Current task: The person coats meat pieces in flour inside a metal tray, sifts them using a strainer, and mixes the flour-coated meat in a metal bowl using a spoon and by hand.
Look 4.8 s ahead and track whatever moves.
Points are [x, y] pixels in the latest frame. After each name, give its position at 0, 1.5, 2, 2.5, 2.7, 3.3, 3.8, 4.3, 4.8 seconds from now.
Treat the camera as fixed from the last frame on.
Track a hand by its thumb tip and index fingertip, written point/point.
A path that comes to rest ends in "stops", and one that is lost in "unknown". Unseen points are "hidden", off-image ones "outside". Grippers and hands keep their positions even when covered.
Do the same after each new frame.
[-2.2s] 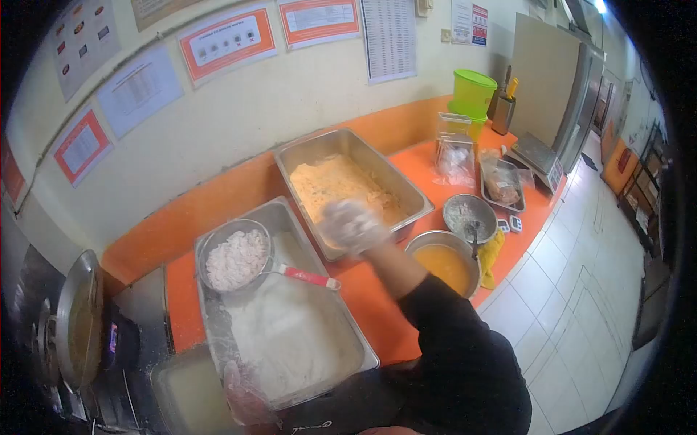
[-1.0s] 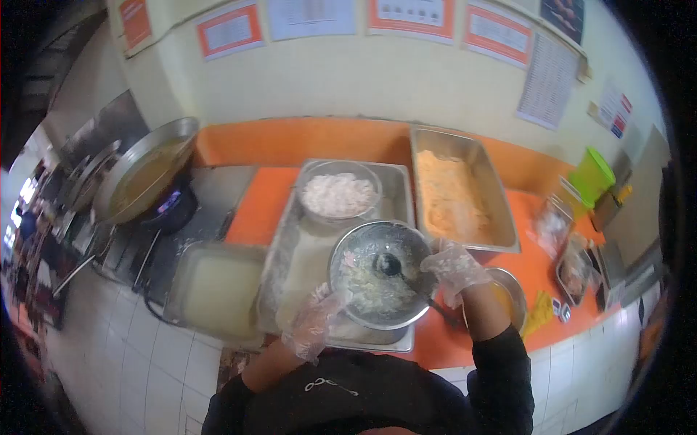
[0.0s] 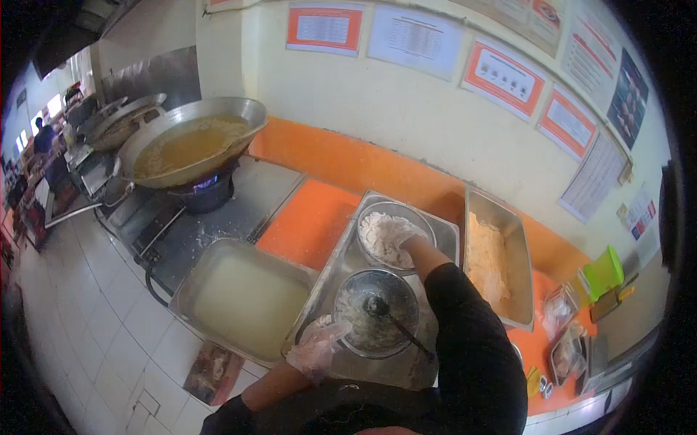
steel mixing bowl: [376, 313] [363, 308] [363, 319] [364, 317] [364, 313] stops
metal spoon with dark handle: [399, 326] [384, 318] [384, 329] [390, 328] [391, 323] [389, 318] [389, 319] [404, 320] [406, 320]
flour-coated meat pieces: [383, 236] [383, 236] [383, 236] [383, 236] [385, 235] [392, 237] [403, 232] [356, 309] [353, 309]
left hand: [344, 334]/[350, 321] [335, 328]/[335, 324] [339, 327]/[340, 327] [336, 327]/[342, 322] [332, 324]/[341, 321] [335, 326]/[341, 320] [338, 335]/[342, 327] [335, 330]/[340, 325] [335, 329]/[343, 322]
right hand: [380, 237]/[382, 226] [397, 297]/[398, 296] [401, 296]/[402, 298] [397, 249]/[400, 231] [381, 241]/[387, 220] [403, 220]/[403, 211] [421, 202]/[418, 196] [372, 277]/[366, 266] [405, 276]/[404, 269]

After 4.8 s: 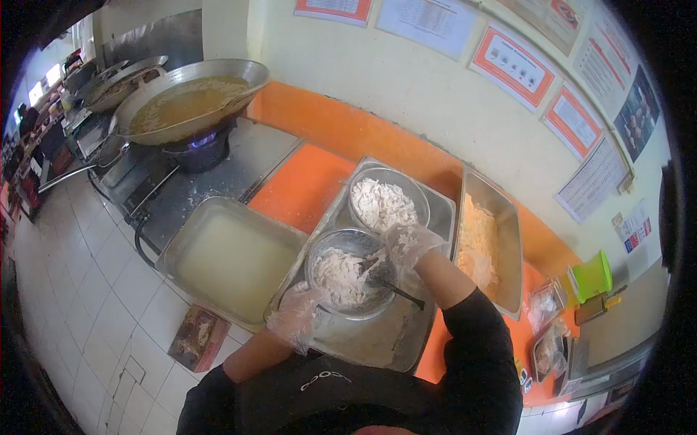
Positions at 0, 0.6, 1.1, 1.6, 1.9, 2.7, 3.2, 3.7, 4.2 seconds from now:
left hand: [321, 293]/[329, 286] [326, 296]/[331, 288] [326, 307]/[331, 296] [317, 305]/[324, 297] [323, 297]/[329, 294] [325, 296]/[332, 290] [323, 296]/[331, 290] [327, 299]/[335, 291] [337, 318]/[336, 294]
right hand: [396, 246]/[395, 239] [390, 207]/[385, 200] [384, 190]/[386, 186] [386, 189]/[388, 183] [365, 212]/[369, 202] [388, 192]/[394, 190] [414, 176]/[407, 158] [369, 234]/[357, 226] [394, 209]/[393, 205]

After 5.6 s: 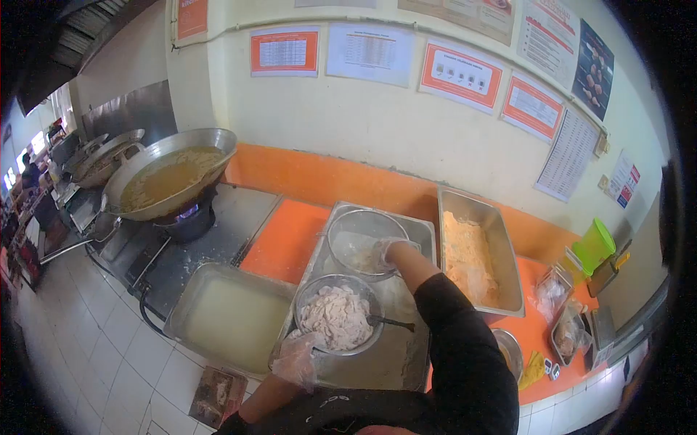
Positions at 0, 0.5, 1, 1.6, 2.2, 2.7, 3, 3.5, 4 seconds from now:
steel mixing bowl: [339, 314] [339, 314] [339, 315] [339, 315] [339, 315] [339, 307] [305, 316] [240, 333] [228, 335]
metal spoon with dark handle: [389, 322] [388, 321] [389, 322] [388, 323] [390, 322] [382, 305] [351, 280] [260, 298] [245, 313]
flour-coated meat pieces: [335, 318] [335, 316] [336, 318] [335, 318] [334, 319] [340, 312] [305, 322] [242, 339] [231, 342]
left hand: [315, 347]/[318, 336] [321, 347]/[326, 335] [317, 348]/[322, 337] [316, 341]/[322, 331] [319, 346]/[322, 333] [316, 337]/[319, 324] [283, 352]/[286, 335] [227, 367]/[229, 352] [217, 369]/[220, 355]
right hand: [381, 257]/[379, 246] [374, 252]/[368, 247] [366, 247]/[363, 248] [369, 241]/[368, 240] [381, 231]/[383, 228] [385, 310]/[385, 306] [403, 269]/[392, 268] [302, 315]/[296, 296] [282, 324]/[268, 317]

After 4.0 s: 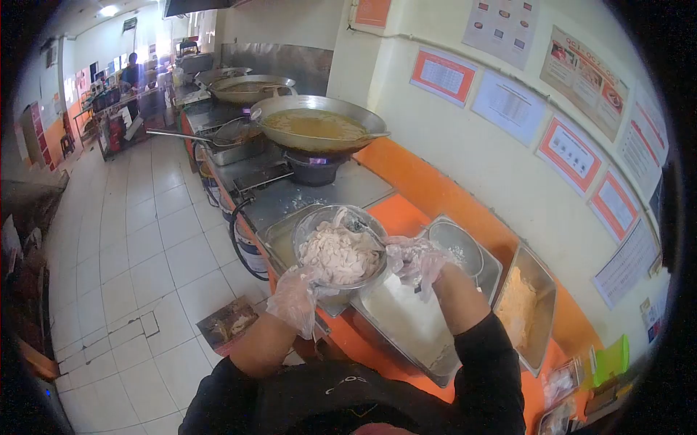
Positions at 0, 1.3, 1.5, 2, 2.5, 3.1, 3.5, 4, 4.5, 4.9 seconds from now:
steel mixing bowl: [340, 247] [225, 251] [237, 250] [281, 238] [246, 240] [279, 243] [260, 242] [247, 246] [262, 249] [255, 251]
metal spoon with dark handle: [370, 233] [334, 249] [322, 228] [308, 215] [330, 250] [287, 237] [328, 221] [322, 245] [303, 233] [339, 250]
flour-coated meat pieces: [339, 253] [227, 254] [239, 253] [281, 244] [247, 244] [278, 250] [261, 246] [248, 249] [262, 253] [255, 255]
left hand: [313, 268]/[319, 261] [215, 281]/[214, 271] [227, 278]/[228, 267] [264, 259]/[266, 254] [237, 265]/[235, 261] [267, 271]/[266, 262] [249, 268]/[251, 263] [234, 270]/[236, 267] [246, 274]/[245, 265] [242, 279]/[241, 269]
right hand: [396, 251]/[383, 246] [352, 254]/[346, 250] [344, 236]/[340, 235] [318, 219]/[319, 216] [351, 256]/[345, 253] [308, 239]/[303, 236] [344, 233]/[344, 230] [346, 252]/[340, 251] [314, 239]/[316, 236] [345, 250]/[348, 248]

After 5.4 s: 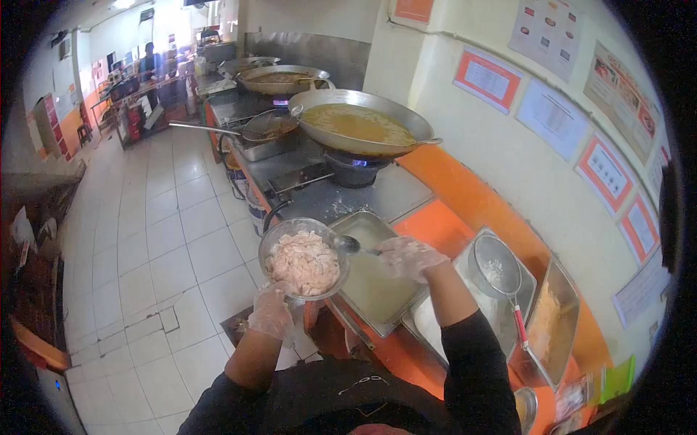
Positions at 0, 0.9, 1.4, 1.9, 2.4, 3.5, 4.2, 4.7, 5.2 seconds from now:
steel mixing bowl: [304, 259] [292, 273] [297, 358] [305, 392] [317, 430] outside outside outside outside
metal spoon with dark handle: [363, 249] [355, 262] [310, 391] [308, 419] outside outside outside outside outside
flour-coated meat pieces: [304, 263] [291, 277] [296, 362] [302, 393] [313, 431] outside outside outside outside
left hand: [284, 289]/[283, 280] [292, 332]/[283, 302] [289, 396]/[291, 391] [287, 427]/[286, 426] outside outside outside outside outside
right hand: [387, 260]/[375, 254] [394, 253]/[388, 254] [307, 417]/[310, 409] outside/[307, 429] outside outside outside outside outside

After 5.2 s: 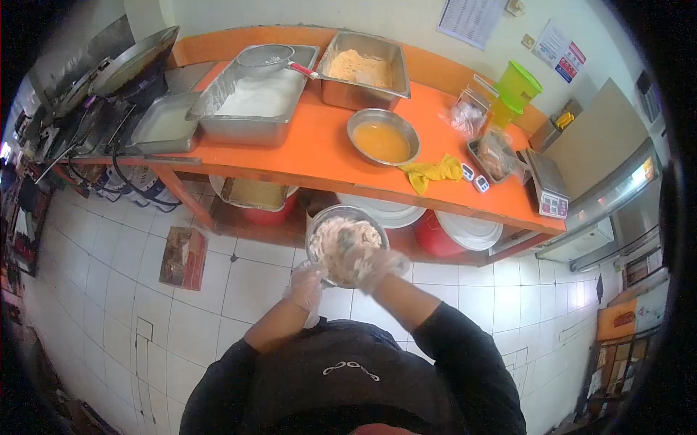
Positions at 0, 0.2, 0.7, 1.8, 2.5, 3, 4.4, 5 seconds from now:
steel mixing bowl: [347, 246] [337, 240] [337, 247] [358, 270] [359, 280] [348, 258] [350, 270] [333, 250]
metal spoon with dark handle: [347, 244] [336, 265] [335, 272] [372, 281] [370, 272] [351, 288] [362, 258] [341, 276]
flour-coated meat pieces: [342, 245] [334, 237] [336, 243] [351, 270] [353, 280] [343, 260] [343, 277] [330, 262]
left hand: [319, 270]/[321, 263] [307, 266]/[312, 261] [315, 271]/[318, 268] [335, 273]/[335, 273] [331, 292]/[335, 286] [326, 279]/[328, 273] [321, 281]/[323, 275] [307, 268]/[309, 264]
right hand: [359, 270]/[360, 267] [349, 278]/[349, 271] [341, 287]/[348, 277] [376, 295]/[368, 298] [389, 282]/[384, 277] [358, 294]/[360, 276] [394, 221]/[365, 224] [358, 290]/[361, 286]

